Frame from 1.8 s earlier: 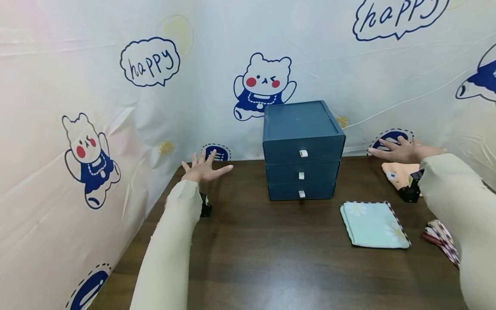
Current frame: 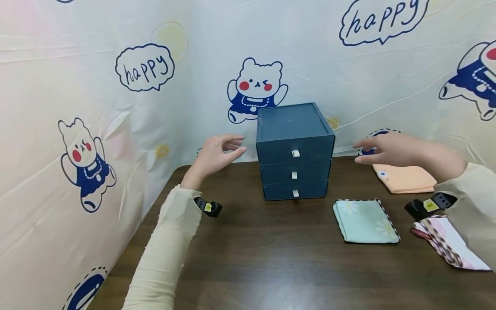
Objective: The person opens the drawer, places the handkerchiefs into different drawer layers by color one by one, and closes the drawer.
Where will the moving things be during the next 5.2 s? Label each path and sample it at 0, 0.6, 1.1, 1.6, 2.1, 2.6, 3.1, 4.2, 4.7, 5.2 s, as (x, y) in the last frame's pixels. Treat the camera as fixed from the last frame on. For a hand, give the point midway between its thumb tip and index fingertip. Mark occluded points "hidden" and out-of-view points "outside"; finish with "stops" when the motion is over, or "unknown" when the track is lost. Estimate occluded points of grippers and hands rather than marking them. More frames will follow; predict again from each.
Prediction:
blue plastic drawer with white pull tab: (295, 150) (295, 150) (295, 150) (295, 150) (293, 151) (294, 152) (295, 157) (299, 169) (300, 175) (301, 184)
left hand: (238, 144) (248, 142) stops
right hand: (347, 155) (317, 161) (298, 161) (291, 161) (289, 160) (291, 163) (293, 169) (297, 184) (296, 192) (298, 202)

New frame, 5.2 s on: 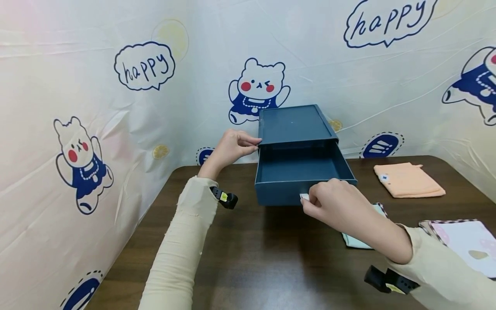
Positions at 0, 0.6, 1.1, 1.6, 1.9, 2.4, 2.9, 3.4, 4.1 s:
blue plastic drawer with white pull tab: (305, 188) (306, 197) stops
right hand: (302, 206) (302, 217) (307, 219) (326, 220) (341, 220) (359, 216) (373, 218) (380, 216) (381, 219)

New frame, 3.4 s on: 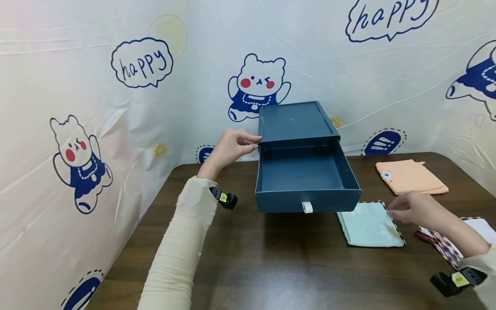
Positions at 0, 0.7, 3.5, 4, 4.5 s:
mint green handkerchief with daisies: (370, 225) (370, 225) hidden (386, 212) (382, 197)

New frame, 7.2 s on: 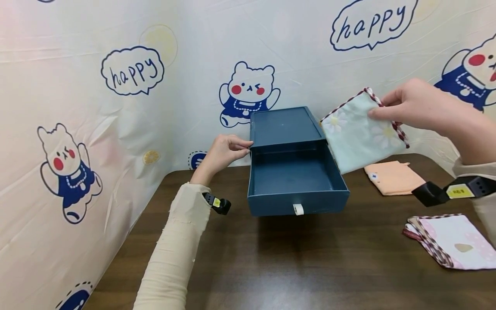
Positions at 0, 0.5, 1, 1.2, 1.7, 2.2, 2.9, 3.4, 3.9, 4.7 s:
mint green handkerchief with daisies: (363, 132) (354, 129) (335, 134) (326, 135) (311, 138) (299, 143) (291, 160) (293, 169) (293, 173) (293, 176)
right hand: (364, 116) (355, 111) (335, 117) (328, 118) (311, 121) (298, 128) (288, 144) (288, 156) (294, 162) (298, 166)

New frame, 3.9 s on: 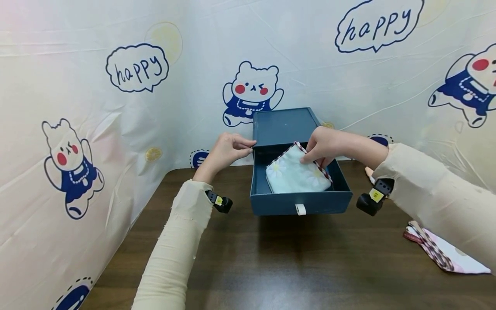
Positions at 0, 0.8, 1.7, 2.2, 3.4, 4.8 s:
right hand: (297, 163) (301, 166) (307, 162) (314, 156) (329, 181) (321, 216)

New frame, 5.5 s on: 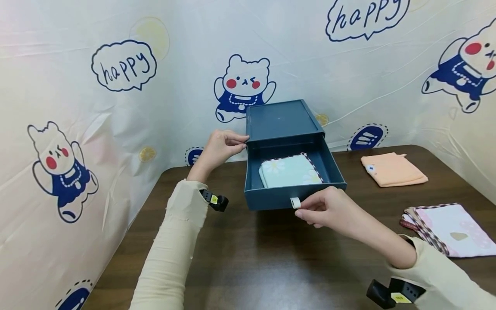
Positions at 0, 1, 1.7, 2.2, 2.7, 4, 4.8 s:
blue plastic drawer with white pull tab: (295, 193) (292, 180) (288, 163) (286, 154) (285, 149) stops
right hand: (291, 213) (288, 195) (285, 174) (283, 163) (281, 157) (284, 177) (281, 179)

